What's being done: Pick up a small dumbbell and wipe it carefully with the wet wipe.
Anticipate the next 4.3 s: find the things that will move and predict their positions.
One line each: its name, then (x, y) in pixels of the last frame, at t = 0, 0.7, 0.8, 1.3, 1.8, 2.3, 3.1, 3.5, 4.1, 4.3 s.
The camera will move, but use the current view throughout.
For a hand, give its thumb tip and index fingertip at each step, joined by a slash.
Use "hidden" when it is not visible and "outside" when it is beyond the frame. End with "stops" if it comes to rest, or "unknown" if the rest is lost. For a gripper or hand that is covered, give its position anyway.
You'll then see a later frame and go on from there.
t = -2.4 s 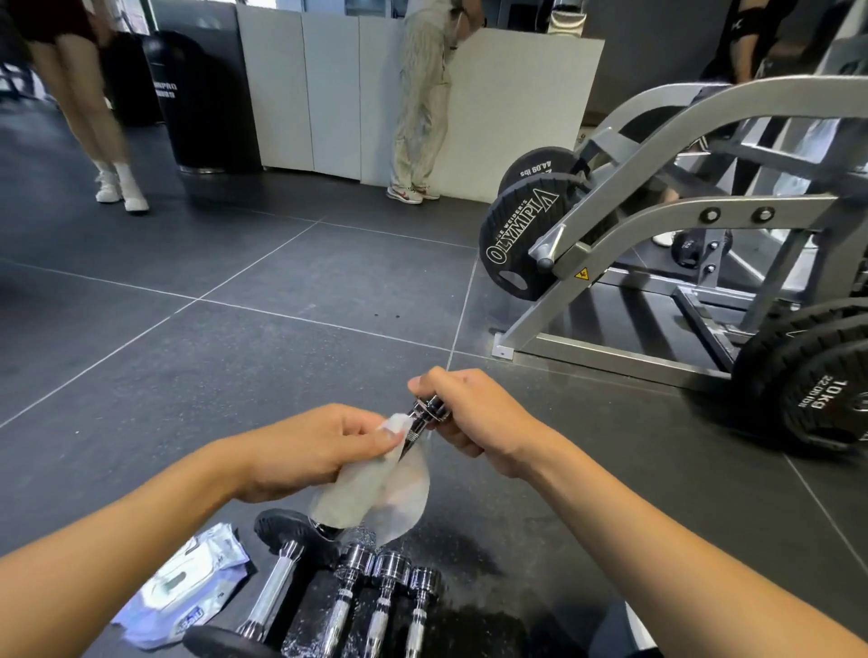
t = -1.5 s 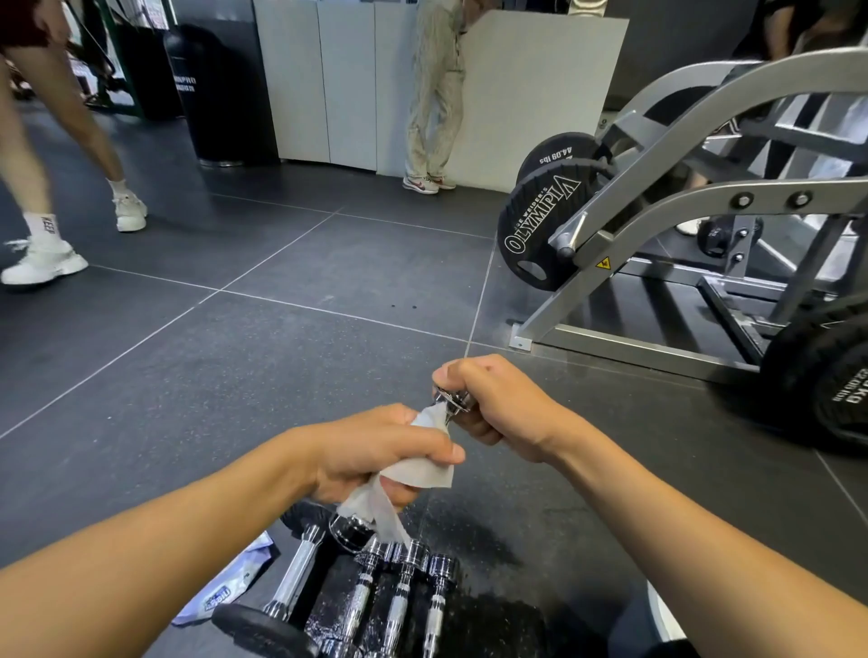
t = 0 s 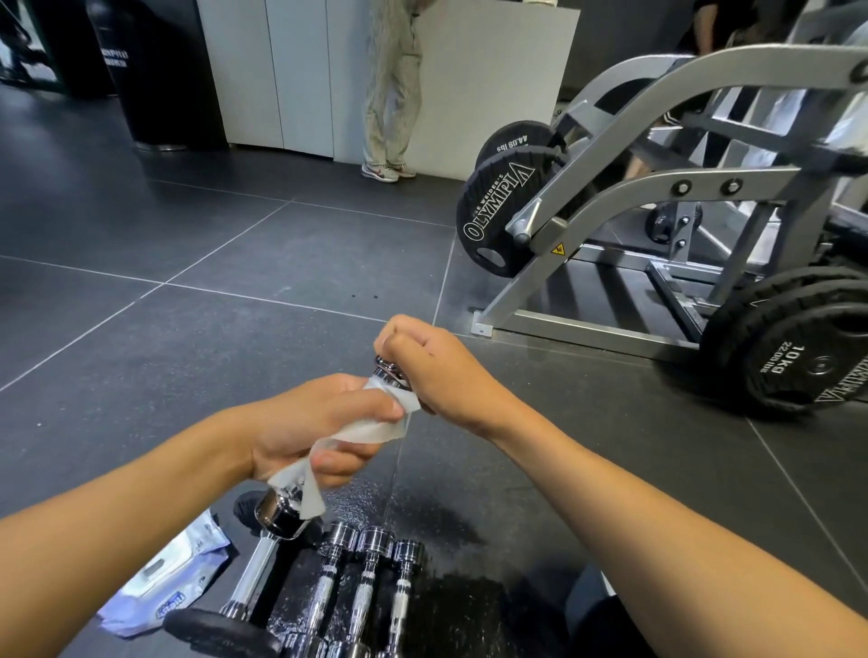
small chrome dumbbell: (339, 438) (325, 449) (334, 441) (351, 436) (349, 413) (377, 419) (433, 373) (424, 365) stops
white wet wipe: (353, 437) (336, 451) (327, 452) (359, 437) (356, 420) (377, 424) (430, 373) (427, 358) stops
left hand: (407, 419)/(385, 430) (391, 444)/(348, 448) (399, 427)/(366, 433) (414, 425)/(401, 426) (371, 370)/(387, 374) (375, 367)/(386, 394) (437, 460)/(416, 462) (424, 445)/(414, 455) (409, 440)/(387, 448) (421, 460)/(403, 464)
right hand: (380, 344)/(388, 363) (362, 352)/(376, 372) (371, 345)/(382, 363) (386, 339)/(407, 361) (379, 344)/(375, 402) (355, 393)/(351, 386) (418, 331)/(446, 349) (412, 309)/(442, 331) (420, 303)/(444, 320) (406, 295)/(432, 314)

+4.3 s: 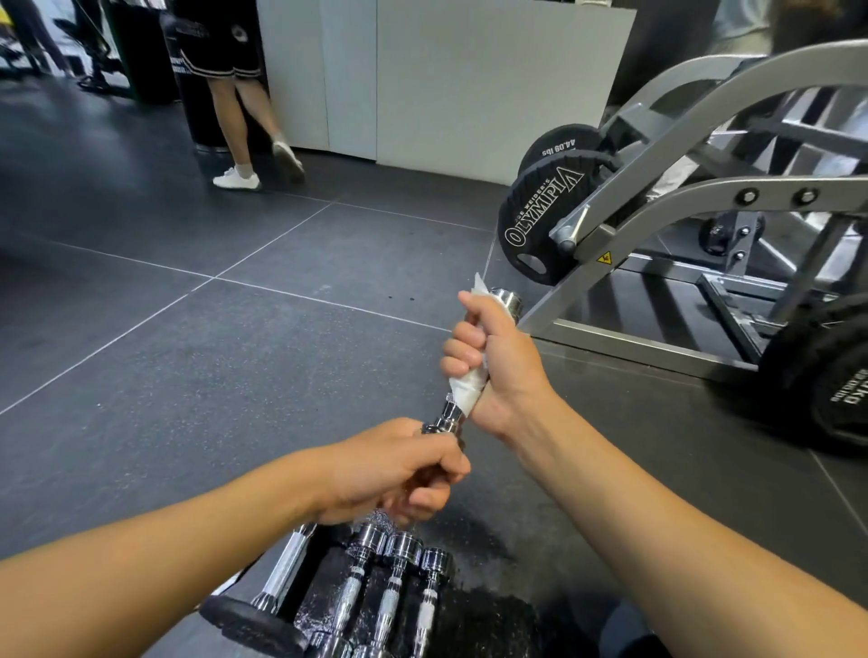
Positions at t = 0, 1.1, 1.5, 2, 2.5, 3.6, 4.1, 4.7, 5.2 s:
small chrome dumbbell: (472, 373) (424, 377) (427, 381) (410, 400) (426, 420) (449, 382) stops
white wet wipe: (473, 366) (437, 366) (461, 356) (437, 365) (491, 434) (496, 359) (484, 354) (465, 344) (466, 354)
left hand: (465, 475)/(446, 478) (433, 430)/(423, 443) (433, 432)/(423, 444) (409, 445)/(402, 460) (390, 434)/(361, 435) (433, 442)/(403, 448) (434, 432)/(412, 453) (454, 441)/(427, 449) (457, 461)/(438, 447)
right hand: (455, 302)/(481, 323) (457, 355)/(451, 355) (502, 330)/(499, 323) (453, 349)/(437, 347) (462, 385)/(481, 402) (497, 305)/(491, 346) (488, 318)/(487, 347) (438, 301)/(459, 352) (440, 314)/(467, 350)

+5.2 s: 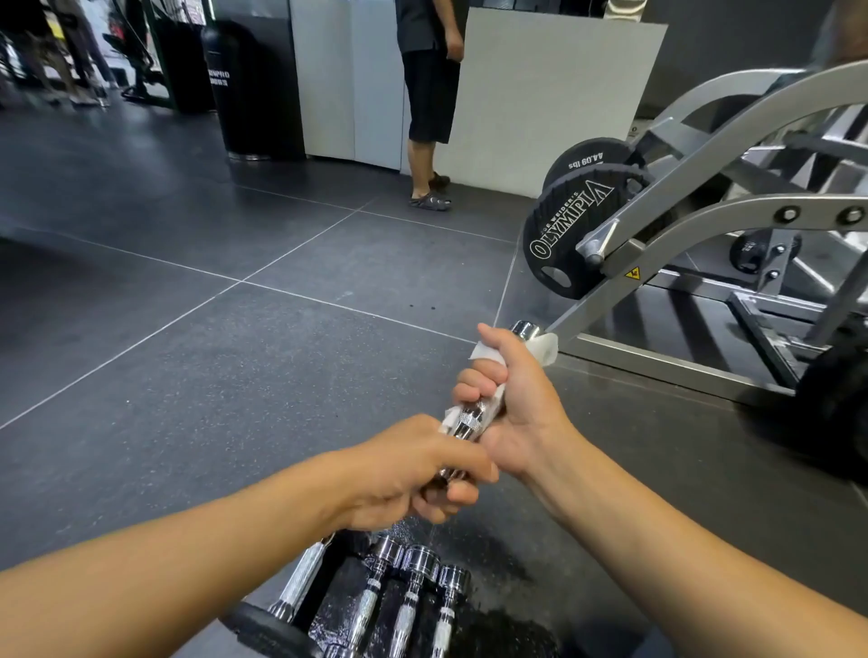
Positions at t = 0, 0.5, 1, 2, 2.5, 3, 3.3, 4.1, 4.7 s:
small chrome dumbbell: (484, 403) (478, 406) (457, 388) (481, 388) (493, 394) (477, 382) (476, 413) (446, 456) (447, 464)
white wet wipe: (502, 369) (501, 385) (472, 367) (478, 377) (490, 385) (468, 378) (465, 400) (465, 456) (470, 455)
left hand: (492, 480)/(473, 465) (458, 457)/(443, 442) (434, 436)/(414, 424) (481, 475)/(463, 454) (475, 467)/(463, 424) (485, 468)/(451, 410) (440, 482)/(432, 374) (405, 477)/(408, 467) (409, 515)/(408, 505)
right hand: (475, 328)/(503, 366) (469, 352)/(477, 363) (471, 346)/(461, 356) (452, 345)/(485, 376) (481, 338)/(509, 365) (434, 360)/(458, 367) (440, 404)/(451, 406) (476, 479)/(482, 465) (469, 471)/(478, 454)

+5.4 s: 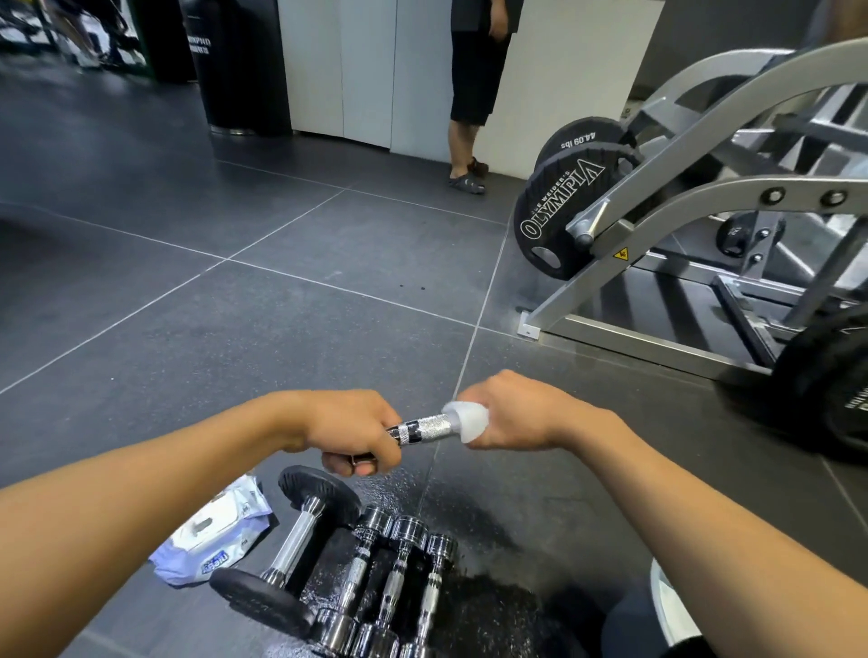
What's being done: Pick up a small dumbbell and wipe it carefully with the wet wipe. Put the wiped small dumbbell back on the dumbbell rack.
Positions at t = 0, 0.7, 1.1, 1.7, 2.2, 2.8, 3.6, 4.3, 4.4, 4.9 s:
small chrome dumbbell: (427, 429) (440, 417) (441, 402) (447, 398) (470, 391) (471, 375) (452, 388) (478, 557) (473, 582) (475, 616)
white wet wipe: (468, 421) (494, 416) (476, 382) (497, 384) (472, 364) (473, 372) (450, 379) (510, 431) (506, 434) (502, 435)
left hand: (384, 469)/(379, 458) (390, 415)/(386, 404) (394, 466)/(388, 441) (407, 429)/(406, 423) (458, 475)/(455, 450) (455, 459)/(435, 436) (439, 431)/(418, 387) (478, 583)/(468, 570) (479, 602)/(463, 602) (464, 641)/(445, 633)
right hand: (466, 435)/(475, 431) (488, 449)/(498, 447) (470, 384)/(473, 377) (454, 379)/(475, 385) (459, 315)/(460, 366) (451, 322)/(474, 353) (434, 367)/(429, 372) (514, 437)/(504, 447) stops

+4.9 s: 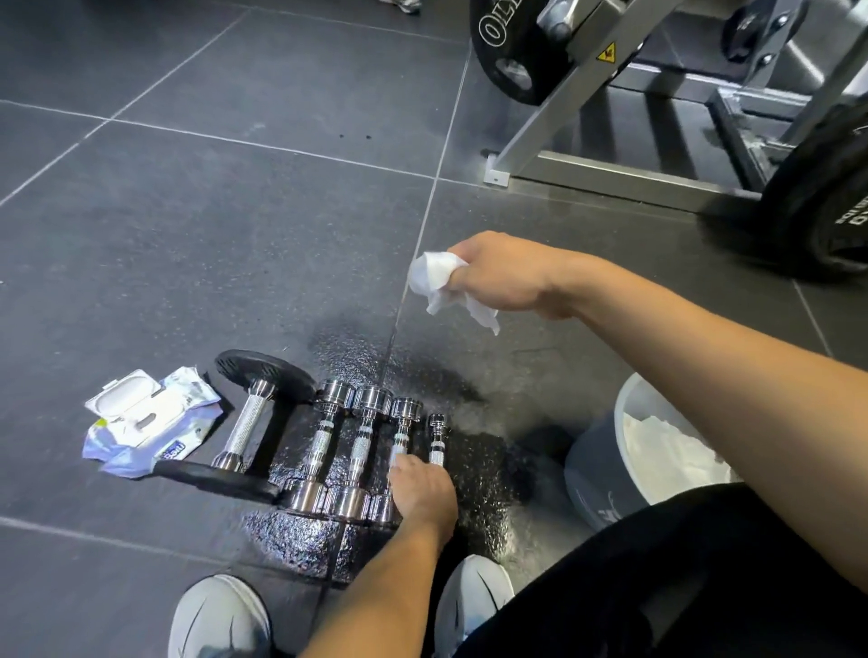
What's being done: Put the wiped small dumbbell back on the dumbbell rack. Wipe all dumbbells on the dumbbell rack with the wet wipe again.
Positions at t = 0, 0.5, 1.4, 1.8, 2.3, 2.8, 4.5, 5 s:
white wet wipe: (445, 284) (440, 299) (381, 275) (289, 309) (302, 279) (308, 277) (236, 424) (260, 417)
left hand: (432, 487)/(414, 483) (424, 479)/(422, 476) (335, 218)/(326, 229) (350, 228)/(331, 226) (329, 210)/(290, 222) (299, 170)/(281, 213) (223, 402)/(246, 400) (237, 431)/(236, 435)
right hand: (454, 292)/(448, 304) (448, 305)/(443, 321) (399, 258)/(400, 243) (350, 213)/(334, 229) (366, 233)/(395, 217) (379, 191)/(370, 201) (346, 417)/(359, 420) (366, 411)/(376, 416)

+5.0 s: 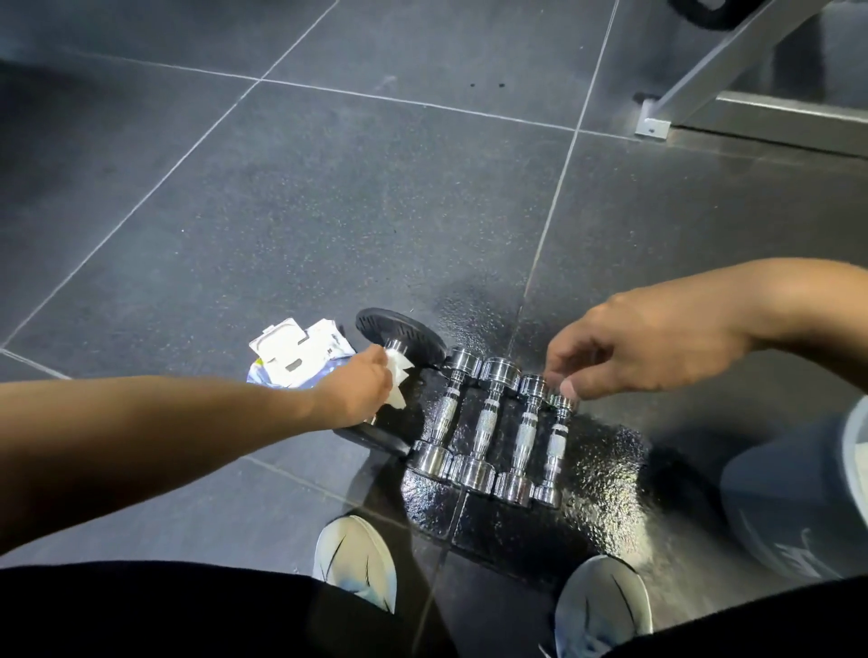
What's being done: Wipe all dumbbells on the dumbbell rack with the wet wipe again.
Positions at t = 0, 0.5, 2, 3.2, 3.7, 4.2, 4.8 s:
white wet wipe: (395, 376) (388, 360) (356, 405) (376, 398) (388, 387) (399, 384) (453, 409)
left hand: (375, 386)/(373, 390) (382, 344)/(378, 343) (328, 424)/(330, 405) (363, 412)/(360, 404) (386, 368)/(380, 368) (402, 367)/(397, 370) (441, 424)/(446, 419)
right hand: (551, 396)/(557, 402) (567, 382)/(571, 390) (567, 396)/(574, 402) (559, 400)/(572, 406) (553, 404)/(569, 409) (551, 406)/(571, 410) (550, 417)/(566, 422)

